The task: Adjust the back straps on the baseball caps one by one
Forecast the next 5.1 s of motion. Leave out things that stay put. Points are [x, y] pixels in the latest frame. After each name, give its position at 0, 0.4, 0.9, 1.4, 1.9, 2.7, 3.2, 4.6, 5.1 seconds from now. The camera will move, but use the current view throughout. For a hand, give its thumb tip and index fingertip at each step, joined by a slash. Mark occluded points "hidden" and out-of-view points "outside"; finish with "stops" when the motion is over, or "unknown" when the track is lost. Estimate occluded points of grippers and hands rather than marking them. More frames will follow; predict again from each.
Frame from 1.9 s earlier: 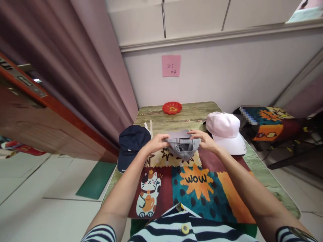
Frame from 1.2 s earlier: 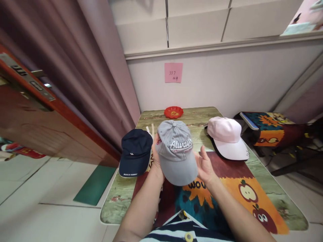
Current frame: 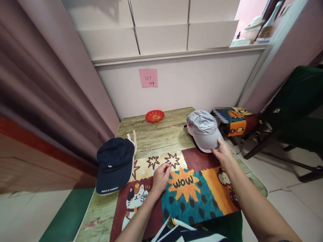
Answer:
navy baseball cap: [115, 164] [115, 164] [115, 164] [115, 164] [115, 164] [118, 165] [114, 158] [161, 159] [163, 141]
left hand: [170, 167]/[172, 169] [170, 168]/[171, 169] [170, 169]/[172, 171] [170, 173]/[173, 173] [107, 158]/[106, 156] [111, 150]/[111, 149] [103, 143]/[105, 141] [131, 141]/[150, 137] [150, 134]/[147, 133]
right hand: [217, 137]/[217, 138] [217, 136]/[233, 135] [197, 133]/[219, 125] [197, 138]/[214, 134] [169, 152]/[171, 145] [165, 143]/[165, 145] [160, 142]/[160, 143] [170, 133]/[165, 137] [177, 133]/[176, 130]

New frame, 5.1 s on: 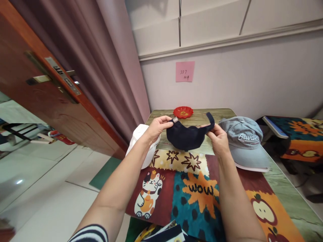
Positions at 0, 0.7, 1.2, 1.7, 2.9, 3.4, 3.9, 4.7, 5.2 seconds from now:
navy baseball cap: [186, 136] [184, 146] stops
left hand: [174, 125]/[172, 123] [175, 141]/[178, 138] [176, 140]/[176, 139] [176, 142]/[175, 142] [180, 142]/[177, 139] [179, 142]/[177, 140] [177, 142]/[179, 140] [178, 141]/[179, 138] [180, 142]/[182, 139]
right hand: [204, 131]/[204, 128] [188, 149]/[193, 145] [192, 134]/[194, 139] [195, 129]/[192, 131] [180, 139]/[180, 140] [181, 138]/[180, 142] [183, 138]/[182, 140] [184, 138]/[184, 141] [185, 139]/[185, 144]

